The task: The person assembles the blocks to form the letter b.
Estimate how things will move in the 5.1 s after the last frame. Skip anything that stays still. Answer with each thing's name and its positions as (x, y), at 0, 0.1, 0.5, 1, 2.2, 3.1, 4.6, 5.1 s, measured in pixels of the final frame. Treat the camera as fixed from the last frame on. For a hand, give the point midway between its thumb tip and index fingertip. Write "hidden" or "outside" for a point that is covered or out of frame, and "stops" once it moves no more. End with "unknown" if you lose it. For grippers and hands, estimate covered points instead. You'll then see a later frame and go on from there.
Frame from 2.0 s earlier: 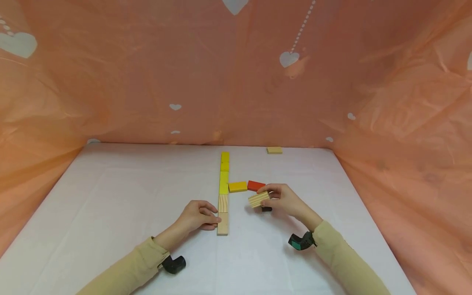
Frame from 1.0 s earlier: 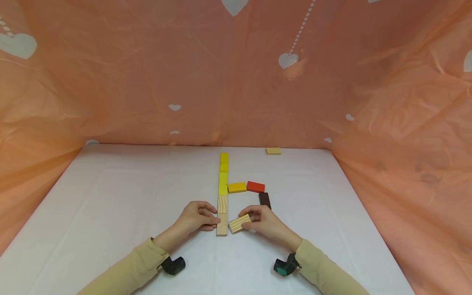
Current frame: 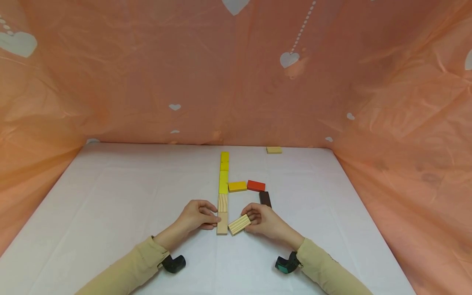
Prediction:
right hand: (240, 223) (240, 223) (240, 224) (240, 224) (240, 226) (240, 226) (269, 155) (271, 150)

